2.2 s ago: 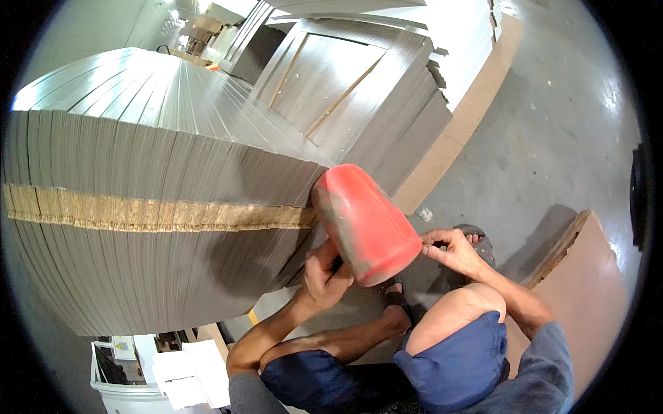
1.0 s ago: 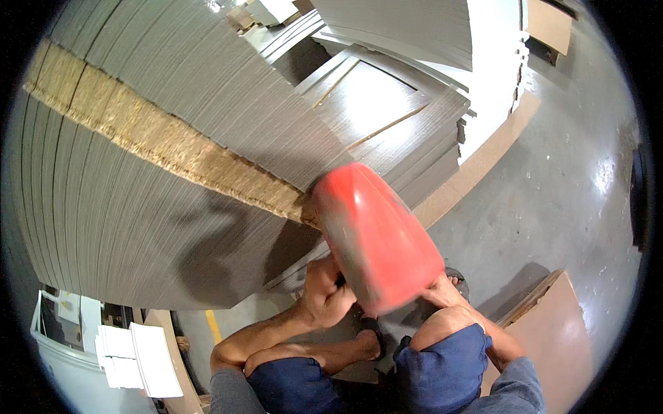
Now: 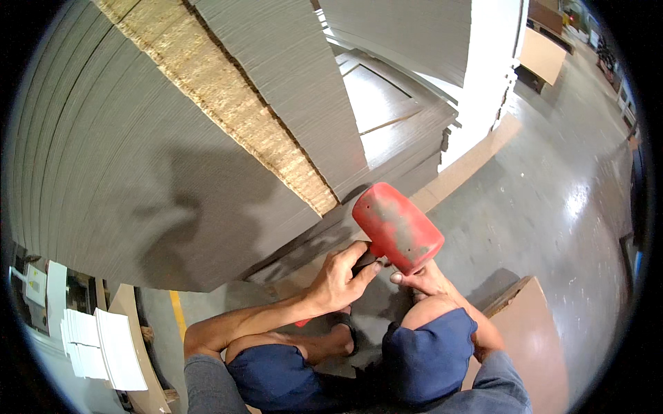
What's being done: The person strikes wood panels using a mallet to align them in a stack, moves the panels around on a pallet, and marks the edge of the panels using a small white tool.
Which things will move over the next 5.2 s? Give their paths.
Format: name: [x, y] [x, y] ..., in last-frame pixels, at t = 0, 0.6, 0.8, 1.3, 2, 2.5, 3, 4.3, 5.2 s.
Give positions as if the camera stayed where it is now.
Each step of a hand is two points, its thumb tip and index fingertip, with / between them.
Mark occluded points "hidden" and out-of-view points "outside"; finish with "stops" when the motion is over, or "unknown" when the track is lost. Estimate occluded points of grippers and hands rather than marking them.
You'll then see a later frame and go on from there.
red rubber mallet: [396, 232] [476, 188] [470, 179] [410, 136] [401, 126] [383, 149] [397, 131] [422, 157] [407, 144]
left hand: [378, 265]/[376, 251] [263, 294]/[264, 294] [205, 295]/[202, 291] [183, 298]/[178, 294] [197, 297]/[176, 275] [195, 297]/[175, 276] [196, 297]/[171, 274] [190, 292]/[159, 272] [199, 296]/[175, 277]
right hand: [392, 276]/[387, 256] [465, 205]/[453, 207] [455, 199]/[449, 202] [413, 166]/[422, 173] [405, 160]/[405, 163] [395, 177]/[400, 174] [396, 163]/[396, 165] [407, 193]/[404, 188] [370, 187]/[365, 182]

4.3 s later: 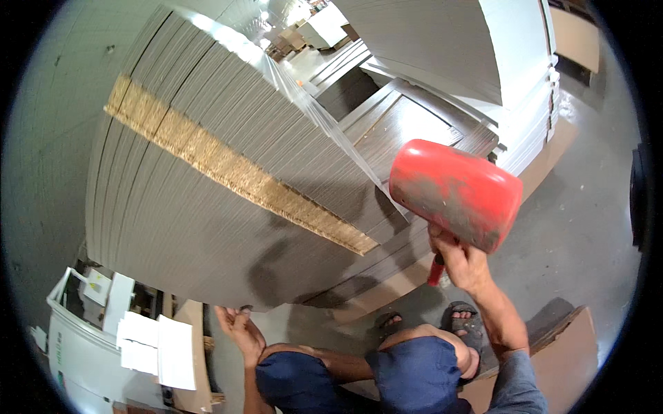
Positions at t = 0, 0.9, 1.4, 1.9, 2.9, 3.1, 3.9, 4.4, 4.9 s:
red rubber mallet: [454, 197] [423, 193] [414, 198] [402, 167] [297, 40] outside outside [306, 39] [293, 275]
left hand: [246, 312]/[222, 293] [256, 315]/[237, 298] [253, 319]/[232, 296] [252, 315]/[233, 297] [253, 319]/[232, 293] [254, 319]/[233, 293] [255, 319]/[233, 295] [248, 321]/[226, 296] [253, 348]/[224, 317]
right hand: [439, 235]/[437, 229] [394, 234]/[391, 228] [383, 228]/[381, 231] [369, 207]/[368, 206] [295, 122]/[305, 99] [268, 90]/[279, 79] [259, 79]/[269, 65] [307, 128]/[313, 104] [285, 310]/[288, 309]

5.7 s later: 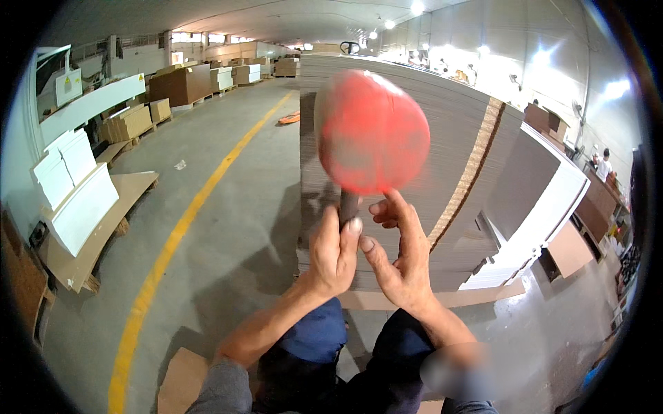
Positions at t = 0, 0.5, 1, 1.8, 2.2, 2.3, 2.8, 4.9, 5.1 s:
red rubber mallet: [371, 137] [298, 108] [249, 75] [261, 120] [260, 161] [265, 169] [270, 198] [268, 270] [278, 283]
left hand: [358, 220]/[357, 202] [294, 188]/[313, 176] [246, 124]/[270, 128] [251, 151]/[276, 161] [267, 196]/[282, 205] [270, 205]/[284, 214] [280, 235]/[282, 234] [284, 284]/[283, 274] [284, 304]/[279, 289]
right hand: [368, 242]/[392, 187] [408, 271]/[411, 253] [421, 283]/[418, 275] [422, 282]/[418, 276] [421, 285]/[417, 279] [422, 286]/[418, 279] [423, 285]/[418, 278] [439, 293]/[431, 287] [440, 296]/[431, 289]

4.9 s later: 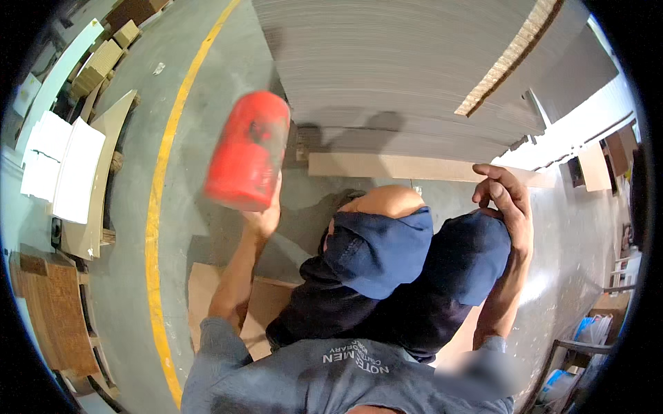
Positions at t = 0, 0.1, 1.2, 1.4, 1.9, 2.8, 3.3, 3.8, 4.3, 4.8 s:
red rubber mallet: [250, 152] [268, 165] [232, 119] [239, 86] [254, 80] [254, 92] [286, 169] [312, 206] [302, 204] [318, 201]
left hand: [273, 166]/[270, 153] [281, 191]/[271, 173] [252, 143]/[260, 134] [254, 114]/[262, 104] [265, 108]/[275, 100] [268, 118]/[274, 113] [284, 194]/[286, 186] [283, 232]/[286, 228] [264, 245]/[267, 242] [277, 234]/[280, 230]
right hand: [491, 181]/[477, 167] [493, 185]/[476, 170] [473, 216]/[479, 186] [472, 216]/[476, 184] [470, 216]/[475, 185] [471, 216]/[473, 187] [492, 203]/[486, 180] [481, 123]/[489, 109] [478, 132]/[488, 117] [434, 191]/[433, 180]

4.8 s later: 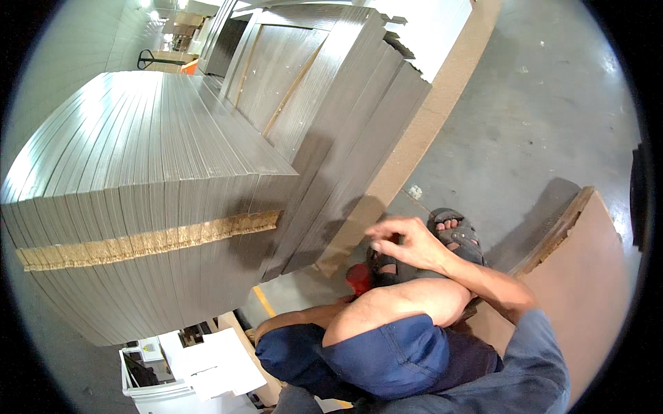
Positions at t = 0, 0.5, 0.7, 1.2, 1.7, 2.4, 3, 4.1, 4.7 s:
red rubber mallet: [358, 277] [372, 254] [395, 232] [392, 181] [341, 104] [421, 234] [374, 239] [288, 282] [278, 355]
left hand: [346, 330]/[348, 323] [355, 285]/[357, 272] [366, 263]/[369, 242] [378, 250]/[368, 224] [344, 258]/[335, 239] [329, 346]/[335, 333] [324, 333]/[327, 325] [397, 386]/[388, 395] [263, 370]/[273, 372]
right hand: [377, 245]/[370, 232] [405, 279]/[397, 267] [401, 271]/[395, 260] [381, 211]/[379, 191] [337, 154]/[355, 159] [433, 259]/[433, 250] [428, 274]/[429, 263] [293, 289]/[296, 289] [278, 371]/[281, 363]

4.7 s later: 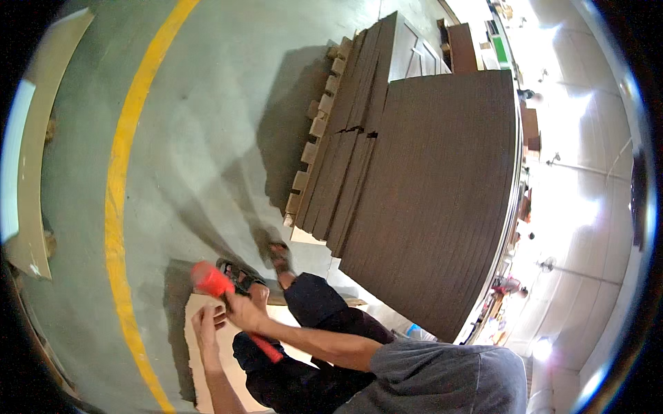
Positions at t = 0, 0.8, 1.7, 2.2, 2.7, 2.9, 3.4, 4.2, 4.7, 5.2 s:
red rubber mallet: [212, 282] [183, 122] [373, 70] [383, 74] [384, 72] [396, 76] [398, 73] [442, 70] [442, 61] [444, 71]
left hand: [206, 305]/[213, 307] [173, 131]/[183, 134] [383, 79]/[383, 82] [396, 85]/[399, 88] [401, 84]/[403, 88] [408, 84]/[410, 88] [418, 85]/[420, 90] [469, 80]/[463, 86] [468, 75]/[462, 77] [474, 90]/[465, 89]
right hand: [227, 308]/[227, 297] [292, 100]/[284, 77] [523, 102]/[512, 112] [524, 105]/[513, 116] [527, 107]/[514, 115] [526, 107]/[514, 115] [525, 105]/[513, 113] [518, 103]/[508, 108] [516, 98]/[506, 103] [514, 96]/[506, 99]

